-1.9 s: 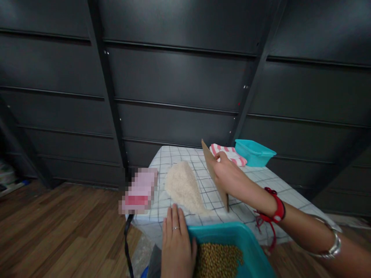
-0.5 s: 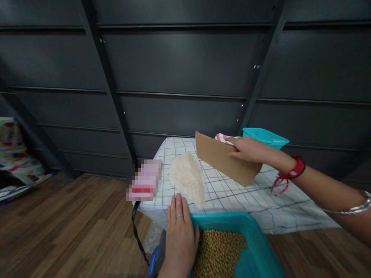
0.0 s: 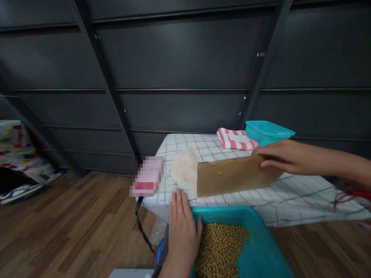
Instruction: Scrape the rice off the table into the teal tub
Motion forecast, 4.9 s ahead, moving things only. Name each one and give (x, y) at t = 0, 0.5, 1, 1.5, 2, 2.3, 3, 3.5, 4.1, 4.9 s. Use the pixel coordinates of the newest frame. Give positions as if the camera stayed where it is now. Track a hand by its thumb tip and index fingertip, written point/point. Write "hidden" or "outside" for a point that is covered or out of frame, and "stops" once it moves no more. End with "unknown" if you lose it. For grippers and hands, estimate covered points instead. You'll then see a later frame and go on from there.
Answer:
brown cardboard sheet: (238, 175) (236, 183) (227, 176) (221, 176) (221, 172) (210, 173) (211, 177) (213, 168) (217, 142) (207, 136)
teal tub with soybeans: (235, 244) (235, 246) (234, 244) (231, 242) (231, 237) (229, 235) (229, 236) (229, 236) (230, 231) (230, 226)
right hand: (258, 163)/(262, 167) (257, 162)/(258, 163) (246, 163)/(251, 167) (237, 163)/(235, 165) (228, 157)/(205, 158) (208, 155)/(186, 151) (207, 157)/(182, 150) (210, 145)/(192, 137) (207, 128)/(202, 124) (183, 130)/(182, 129)

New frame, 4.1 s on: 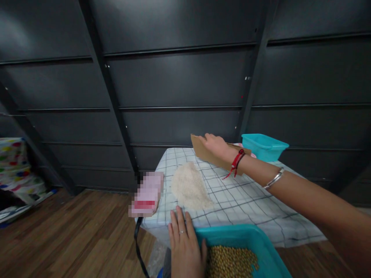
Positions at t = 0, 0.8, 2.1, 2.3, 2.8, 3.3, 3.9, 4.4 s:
brown cardboard sheet: (216, 158) (206, 151) (240, 149) (245, 149) stops
teal tub with soybeans: (237, 255) (236, 248) (236, 253) (235, 259) (242, 274) (250, 270) (235, 180) (251, 186)
left hand: (191, 235)/(187, 211) (192, 235)/(186, 213) (189, 237)/(187, 212) (191, 237)/(188, 213) (179, 247)/(193, 214) (179, 223)/(211, 189) (216, 150)/(229, 145) (228, 158)/(230, 151)
right hand: (206, 143)/(200, 139) (183, 146)/(182, 145) unknown

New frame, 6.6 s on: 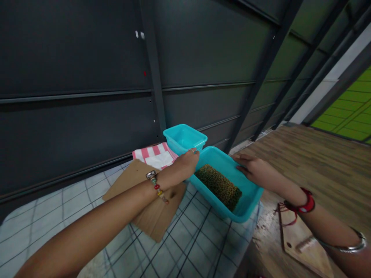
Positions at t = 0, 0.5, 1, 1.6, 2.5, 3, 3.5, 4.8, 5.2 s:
empty teal tub: (185, 139) (185, 139) (185, 139) (184, 143) (163, 125) (70, 176) (109, 200) (128, 228) (159, 248)
right hand: (237, 166)/(230, 163) (240, 164)/(233, 158) (220, 148)/(216, 145) (200, 146)/(195, 147) (194, 132)/(177, 139) (82, 212)/(98, 198) outside (166, 214)/(176, 219) (190, 239)/(192, 249)

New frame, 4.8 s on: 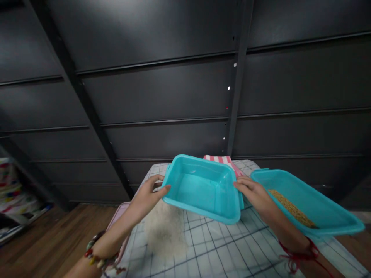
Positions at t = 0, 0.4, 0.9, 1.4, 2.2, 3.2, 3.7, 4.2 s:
empty teal tub: (203, 188) (210, 219) (222, 218) (222, 231) (227, 232) (232, 227) (233, 228) (238, 223)
left hand: (172, 184)/(168, 183) (166, 213)/(164, 200) (190, 223)/(190, 216) (199, 221)/(200, 218) (203, 218)/(205, 207) (203, 221)/(202, 218) (212, 222)/(210, 212) (199, 214)/(199, 199)
right hand: (232, 182)/(236, 191) (245, 202)/(245, 212) (247, 201)/(248, 189) (208, 256)/(201, 233) (213, 247)/(205, 233) (210, 256)/(205, 239) (234, 240)/(230, 217) (261, 205)/(254, 194)

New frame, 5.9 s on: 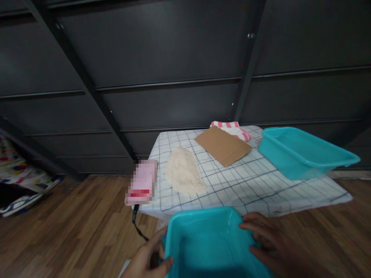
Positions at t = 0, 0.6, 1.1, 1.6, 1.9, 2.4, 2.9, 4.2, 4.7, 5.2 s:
right hand: (256, 242)/(240, 229) (248, 240)/(236, 226) (242, 230)/(232, 219) (237, 220)/(215, 211) (235, 222)/(215, 211) (233, 217)/(217, 209) (231, 216)/(216, 210) (222, 208)/(216, 219) stops

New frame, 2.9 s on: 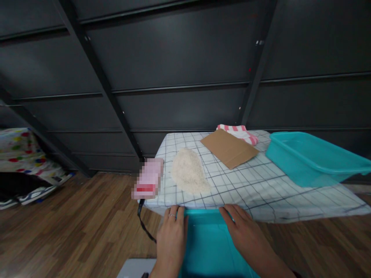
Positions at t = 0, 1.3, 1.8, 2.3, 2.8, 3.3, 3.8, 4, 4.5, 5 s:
left hand: (180, 215)/(183, 210) (198, 273)/(205, 252) (176, 214)/(187, 206) (170, 216)/(179, 212) (175, 213)/(181, 204) (179, 207)/(175, 189) (180, 208)/(174, 190) (179, 208)/(175, 190) (176, 208)/(174, 189) (174, 207)/(175, 189)
right hand: (235, 217)/(220, 210) (225, 208)/(219, 219) (220, 208)/(220, 218) (222, 209)/(220, 219) (219, 208)/(219, 217) (218, 210)/(218, 216) (217, 212)/(213, 212) (219, 208)/(207, 206) (214, 210)/(205, 207) (214, 209)/(203, 203)

